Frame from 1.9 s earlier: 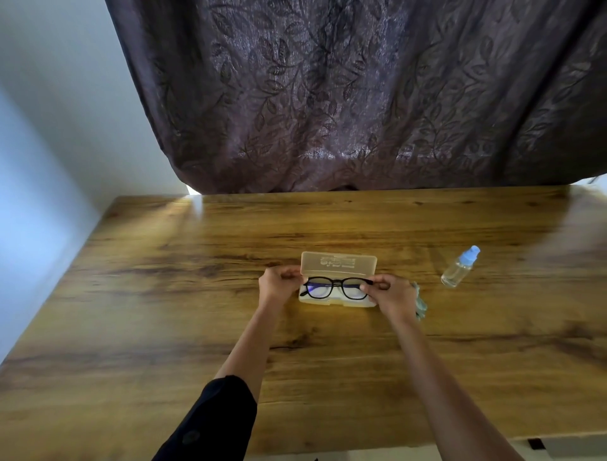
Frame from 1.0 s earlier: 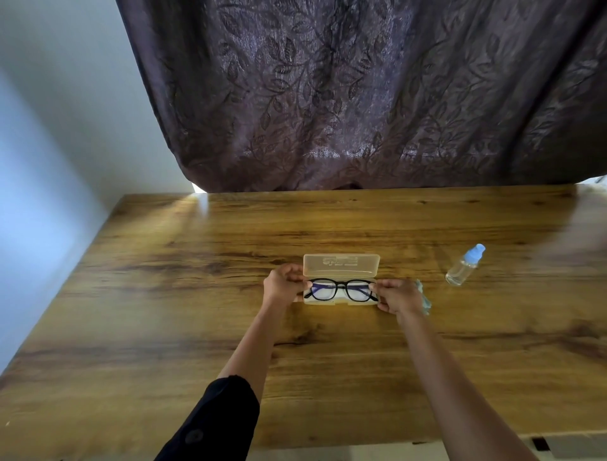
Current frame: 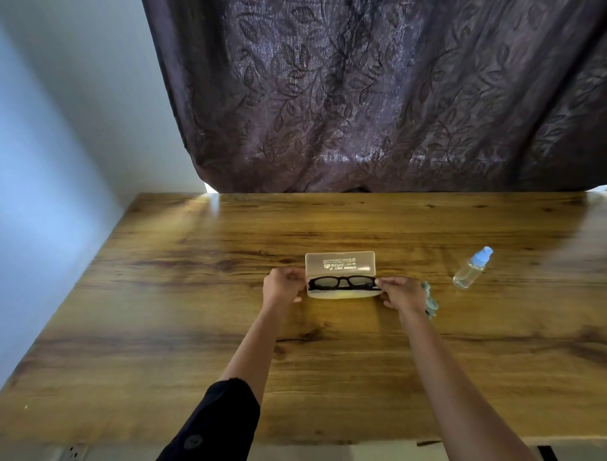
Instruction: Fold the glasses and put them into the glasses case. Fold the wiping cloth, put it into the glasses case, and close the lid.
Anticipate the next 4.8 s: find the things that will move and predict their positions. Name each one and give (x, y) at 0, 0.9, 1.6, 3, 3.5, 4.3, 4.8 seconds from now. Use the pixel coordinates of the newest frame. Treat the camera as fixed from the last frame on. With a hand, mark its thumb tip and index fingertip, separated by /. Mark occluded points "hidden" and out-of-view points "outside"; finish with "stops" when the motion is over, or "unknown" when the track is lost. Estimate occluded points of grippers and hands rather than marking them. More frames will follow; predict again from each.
gray-green wiping cloth: (430, 301) (430, 301) (440, 305) (477, 207) (469, 213) (493, 199) (501, 193)
left hand: (304, 280)/(306, 272) (382, 256)/(385, 251) (422, 297)/(421, 291) (439, 183)/(444, 186) (431, 188)/(430, 188) (410, 191)/(441, 197) (414, 173)/(433, 168)
right hand: (375, 279)/(378, 280) (439, 277)/(431, 275) (437, 304)/(430, 300) (462, 164)/(458, 165) (441, 196)/(444, 199) (460, 195)/(463, 191) (467, 188)/(470, 191)

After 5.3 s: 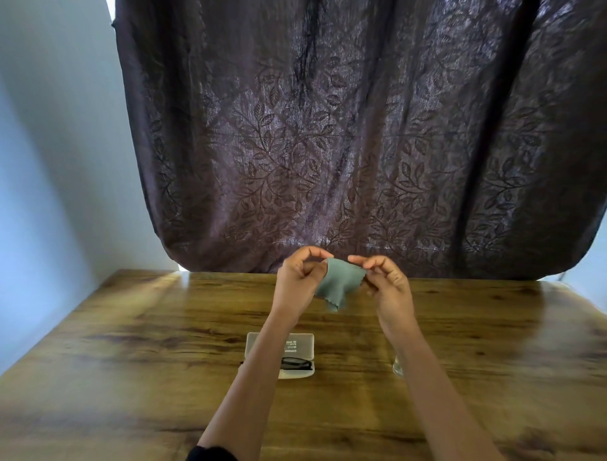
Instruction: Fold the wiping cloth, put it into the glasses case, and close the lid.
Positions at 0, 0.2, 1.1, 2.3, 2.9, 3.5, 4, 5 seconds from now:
gray-green wiping cloth: (340, 281) (334, 284) (335, 294) (351, 295) (342, 291) (347, 289) (347, 289) (342, 288)
left hand: (323, 263)/(333, 258) (325, 261)/(332, 257) (337, 270)/(340, 268) (347, 282)/(343, 286) (339, 280)/(345, 279) (337, 292)/(342, 284) (325, 275)/(337, 267) (335, 282)/(334, 282)
right hand: (364, 271)/(361, 269) (349, 271)/(350, 257) (342, 276)/(338, 266) (359, 279)/(356, 257) (362, 270)/(345, 292) (351, 290)/(353, 279) (360, 295)/(356, 290) (347, 281)/(347, 279)

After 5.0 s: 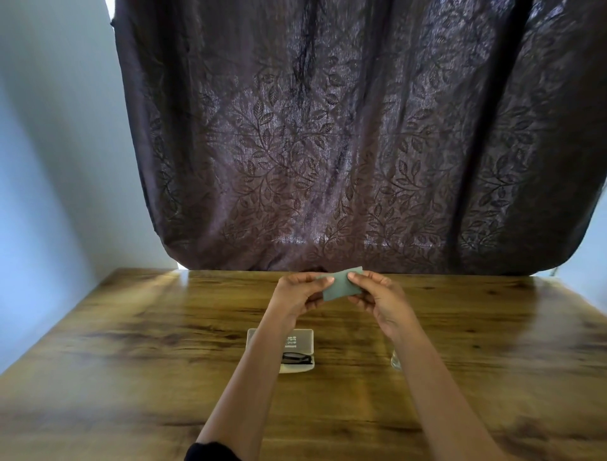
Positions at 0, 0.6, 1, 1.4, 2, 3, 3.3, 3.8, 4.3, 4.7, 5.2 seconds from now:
black-framed glasses: (292, 358) (292, 358) (292, 358) (292, 358) (292, 358) (292, 358) (292, 358) (292, 358) (292, 358) (300, 347) (305, 339)
translucent plastic glasses case: (288, 351) (288, 351) (288, 351) (288, 351) (284, 353) (296, 353) (296, 353) (296, 353) (293, 352) (297, 335) (302, 329)
gray-green wiping cloth: (341, 283) (334, 290) (304, 306) (294, 312) (293, 318) (283, 349) (292, 358) (292, 358) (292, 357) (296, 341) (302, 332)
left hand: (335, 277)/(334, 277) (324, 283)/(322, 284) (288, 302)/(287, 304) (254, 316)/(255, 312) (251, 338)/(252, 335) (264, 332)/(265, 327) (265, 331)/(264, 328) (263, 332)/(263, 327) (263, 331)/(262, 327) (266, 317)/(265, 313) (257, 304)/(273, 323)
right hand: (346, 276)/(347, 274) (338, 282)/(338, 280) (308, 298)/(311, 296) (296, 304)/(298, 302) (296, 310)/(298, 309) (288, 339)/(290, 339) (296, 349)/(303, 347) (302, 351)/(305, 346) (316, 340)/(324, 337) (326, 335)/(323, 326) (327, 335)/(330, 314)

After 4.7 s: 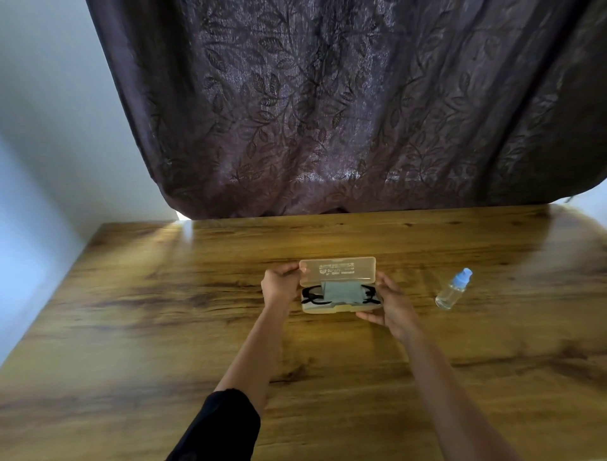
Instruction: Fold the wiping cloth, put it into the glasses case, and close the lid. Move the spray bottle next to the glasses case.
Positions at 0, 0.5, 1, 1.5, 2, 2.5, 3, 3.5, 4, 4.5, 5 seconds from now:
black-framed glasses: (340, 296) (347, 287) (355, 288) hidden hidden hidden hidden hidden hidden hidden hidden
translucent plastic glasses case: (339, 285) (346, 278) (354, 284) (359, 295) (367, 309) (369, 316) (360, 317) (349, 329) stops
left hand: (304, 269)/(300, 265) (294, 257)/(309, 274) (325, 267)/(308, 277) (328, 284)/(324, 286) (332, 299)/(329, 299) (338, 316)/(323, 312) (327, 313)/(319, 308) (313, 322)/(302, 317) (317, 301)/(309, 290) (395, 275)/(397, 267) (445, 287)/(442, 275)
right hand: (376, 283)/(369, 274) (377, 284)/(376, 261) (393, 272)/(378, 269) (383, 290)/(381, 282) (388, 303)/(386, 290) (385, 309)/(385, 291) (377, 310)/(378, 297) (365, 319)/(370, 308) (385, 306)/(382, 294) (470, 296)/(473, 283) (472, 301)/(472, 286)

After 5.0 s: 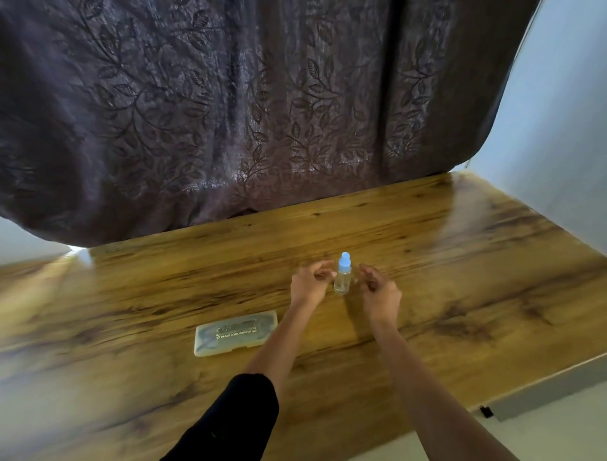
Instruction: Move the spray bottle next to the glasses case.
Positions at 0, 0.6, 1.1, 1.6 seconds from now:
small clear spray bottle with blue top: (343, 273) (338, 273) (302, 292) (290, 306)
left hand: (335, 272)/(333, 261) (333, 272)/(331, 264) (294, 289)/(291, 284) (282, 302)/(276, 295)
right hand: (362, 281)/(361, 267) (350, 284)/(349, 271) (315, 299)/(310, 286) (304, 310)/(300, 295)

